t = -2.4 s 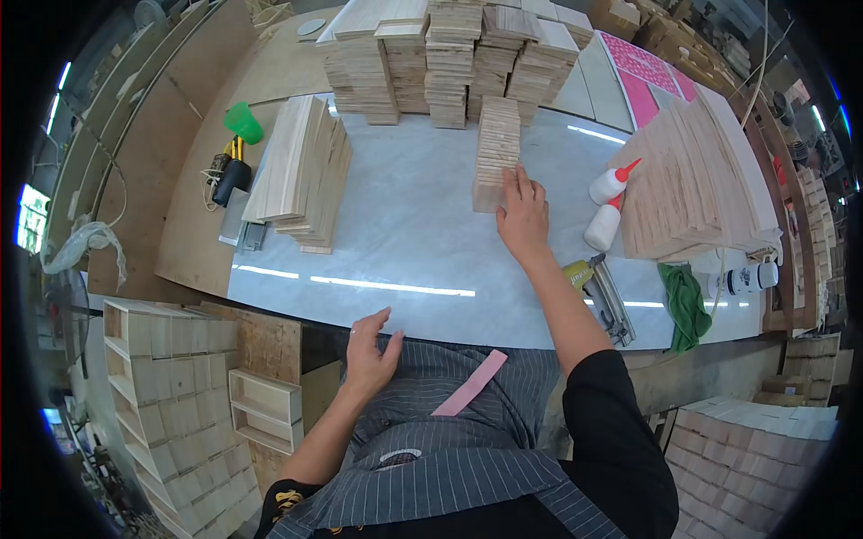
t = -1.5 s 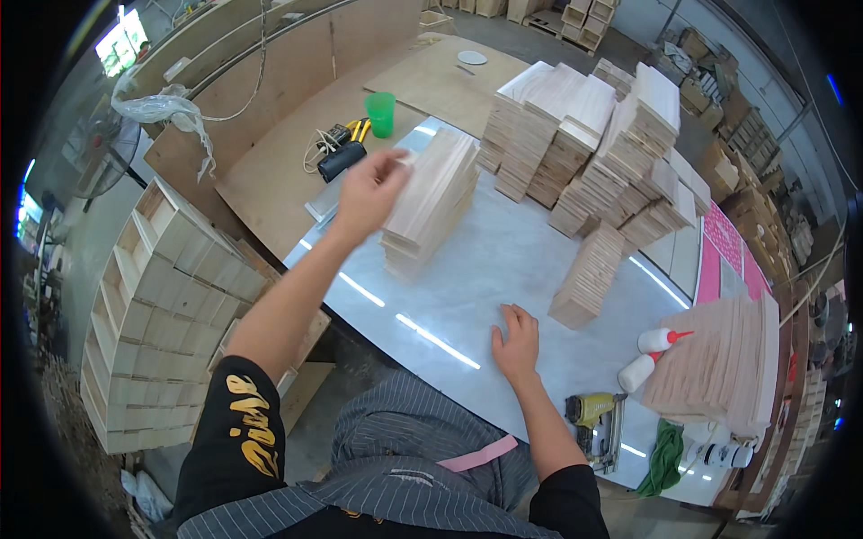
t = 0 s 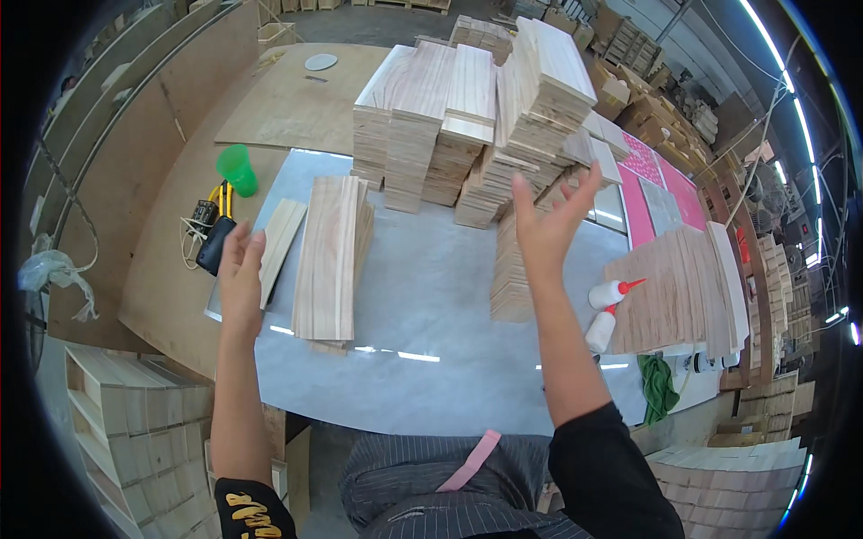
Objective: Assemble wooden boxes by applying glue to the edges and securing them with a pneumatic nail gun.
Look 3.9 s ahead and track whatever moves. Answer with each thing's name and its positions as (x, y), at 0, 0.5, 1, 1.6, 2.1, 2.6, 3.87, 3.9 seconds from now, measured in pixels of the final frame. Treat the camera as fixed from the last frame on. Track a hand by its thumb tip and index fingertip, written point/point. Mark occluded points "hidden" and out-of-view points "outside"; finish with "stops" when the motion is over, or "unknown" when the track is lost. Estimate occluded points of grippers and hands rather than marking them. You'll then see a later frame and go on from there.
stack of long wooden boards: (543, 88) (543, 88) (555, 92) (557, 181) (507, 264) (284, 231) (303, 244) (306, 244)
left hand: (259, 234)/(251, 223) (400, 374)/(359, 321) (443, 369)/(408, 312) (504, 174)/(513, 187) (450, 288)/(451, 261) (252, 266)/(271, 253) (201, 158)/(282, 162) (214, 150)/(288, 160)
right hand: (514, 180)/(590, 167) (490, 140)/(571, 130) (501, 159)/(581, 140) (552, 288)/(581, 237) (528, 330)/(505, 302) (336, 279)/(348, 249) (304, 244)/(350, 182) (283, 241)/(339, 176)

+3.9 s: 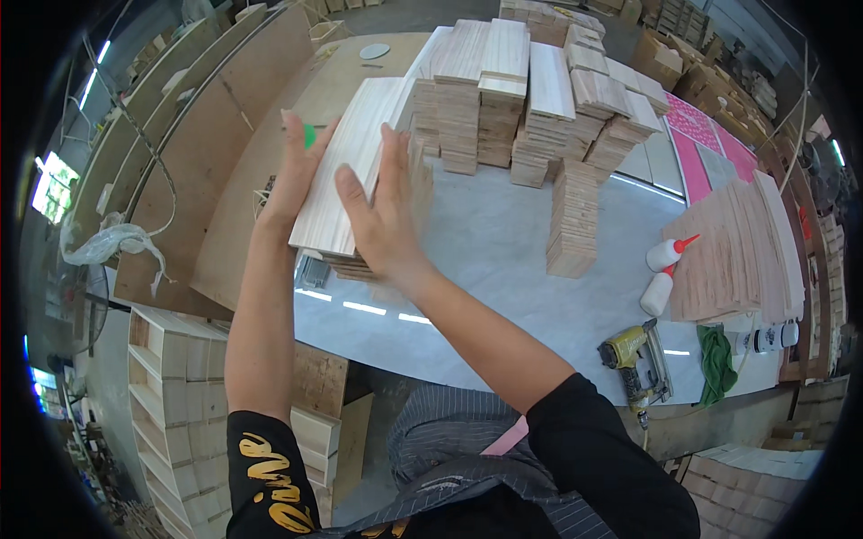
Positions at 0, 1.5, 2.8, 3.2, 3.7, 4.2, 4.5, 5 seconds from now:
stack of long wooden boards: (359, 175) (380, 175) stops
stack of long wooden boards: (549, 94) (549, 90) (307, 141) (321, 115) (333, 110) stops
left hand: (281, 113)/(347, 125) (439, 351)/(417, 325) (244, 115)/(316, 122) (285, 88)/(323, 112) (319, 106)/(255, 41) (467, 437)/(464, 417) (467, 438)/(461, 418) (455, 409)/(452, 389)
right hand: (340, 175)/(390, 130) (523, 139)/(558, 99) (285, 309)/(366, 153) (289, 229)/(356, 124) (527, 280)/(552, 250) (527, 247)/(585, 238) (537, 252)/(587, 245) (539, 254)/(591, 244)

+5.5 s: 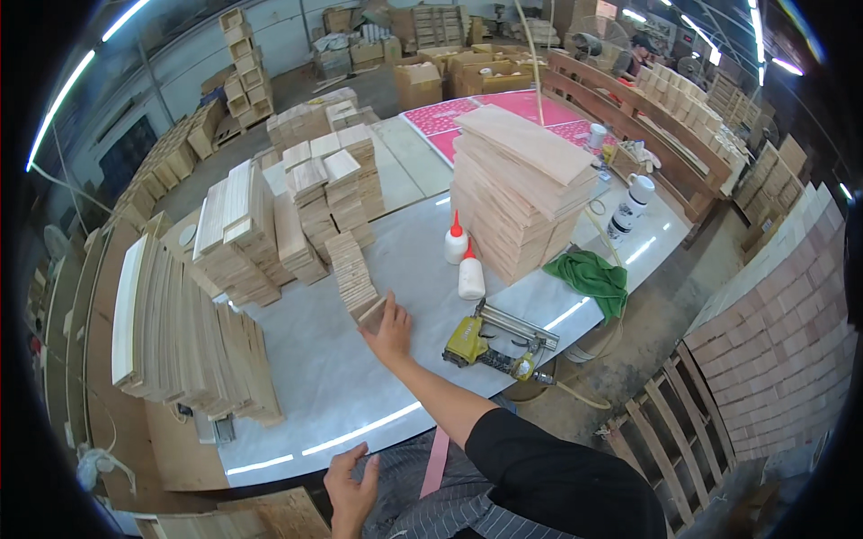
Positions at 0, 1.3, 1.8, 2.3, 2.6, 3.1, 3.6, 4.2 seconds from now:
bundle of small wooden pieces: (364, 302) (374, 305) (367, 362) (388, 392) (393, 385) stops
white glue bottle with red nozzle: (471, 276) (471, 276) (471, 268) (504, 298) (465, 349) (447, 376) (427, 382) (416, 393)
left hand: (375, 461)/(363, 450) (384, 313)/(348, 295) (383, 380)/(351, 361) (405, 409)/(366, 386) (411, 402)/(371, 382) (413, 409)/(378, 389) stops
right hand: (359, 328)/(394, 289) (385, 315)/(381, 279) (461, 279)/(492, 244) (531, 292)/(501, 293) (486, 346)/(472, 314) (455, 385)/(463, 346) (438, 399)/(440, 356) (434, 406)/(425, 372)

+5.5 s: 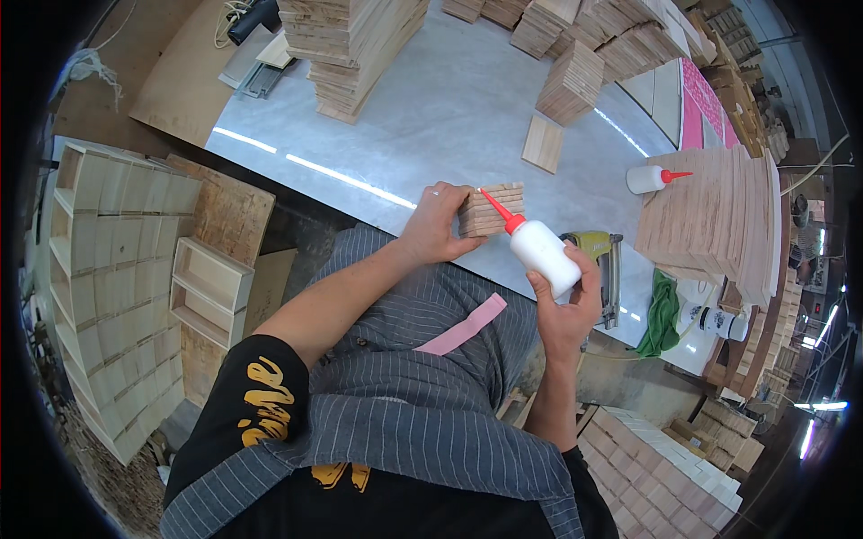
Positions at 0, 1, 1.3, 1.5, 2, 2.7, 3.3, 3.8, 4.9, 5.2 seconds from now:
white glue bottle with red nozzle: (542, 255) (573, 251) (567, 261) (547, 264) (549, 259) (572, 257) (543, 267) (554, 265) (544, 270) (552, 268)
right hand: (530, 272)/(567, 250) (561, 264)/(595, 250) (555, 274)/(595, 255) (535, 280)/(572, 256) (537, 274)/(572, 255) (563, 268)/(594, 255) (531, 282)/(567, 259) (544, 278)/(576, 260) (533, 284)/(567, 263) (542, 281)/(575, 262)

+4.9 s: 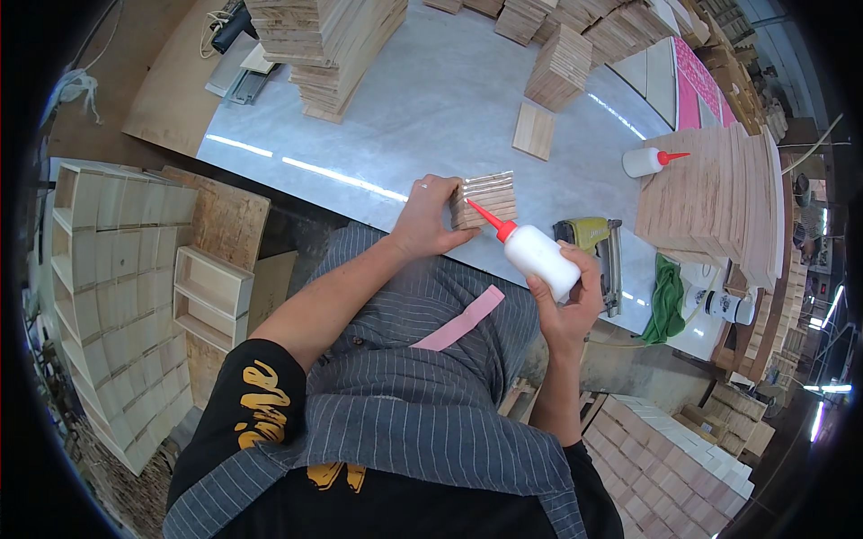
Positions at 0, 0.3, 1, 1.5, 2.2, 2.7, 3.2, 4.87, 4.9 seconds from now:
white glue bottle with red nozzle: (539, 260) (548, 258) (571, 252) (564, 262) (543, 263) (541, 264) (561, 263) (568, 267) (568, 266)
right hand: (529, 275)/(563, 252) (538, 272)/(572, 251) (561, 264)/(593, 248) (559, 280)/(591, 252) (532, 283)/(568, 255) (528, 283)/(565, 256) (549, 277)/(583, 256) (555, 279)/(587, 262) (557, 278)/(589, 262)

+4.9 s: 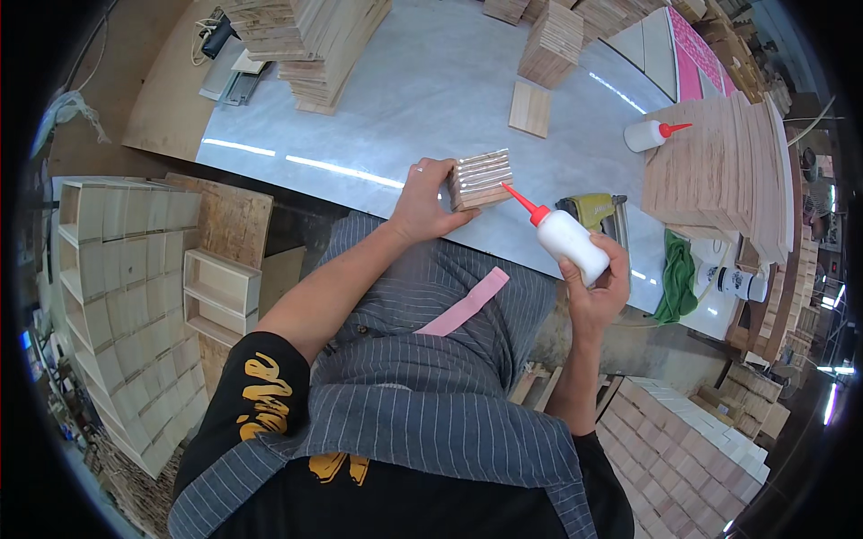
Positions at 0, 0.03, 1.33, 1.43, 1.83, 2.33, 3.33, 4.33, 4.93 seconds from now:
single long wooden board: (248, 62) (248, 62) (248, 62) (248, 62) (248, 62) (248, 62) (248, 62) (248, 62) (265, 25)
bundle of small wooden pieces: (481, 179) (482, 179) (483, 179) (482, 180) (483, 180) (483, 180) (431, 96) (389, 64) (389, 64)
white glue bottle with red nozzle: (572, 245) (572, 244) (571, 250) (576, 250) (567, 257) (556, 258) (605, 256) (551, 206) (521, 198)
left hand: (474, 214)/(461, 166) (474, 214)/(461, 167) (475, 213)/(461, 167) (474, 213)/(460, 166) (474, 213)/(459, 166) (474, 214)/(460, 166) (445, 132)/(405, 99) (382, 151)/(366, 133) (288, 51)/(260, 33)
right hand: (560, 258)/(592, 239) (562, 257)/(594, 238) (562, 264)/(594, 243) (565, 264)/(598, 243) (559, 272)/(593, 249) (544, 272)/(576, 248) (604, 272)/(631, 253) (578, 219)/(551, 181) (499, 204)/(538, 183)

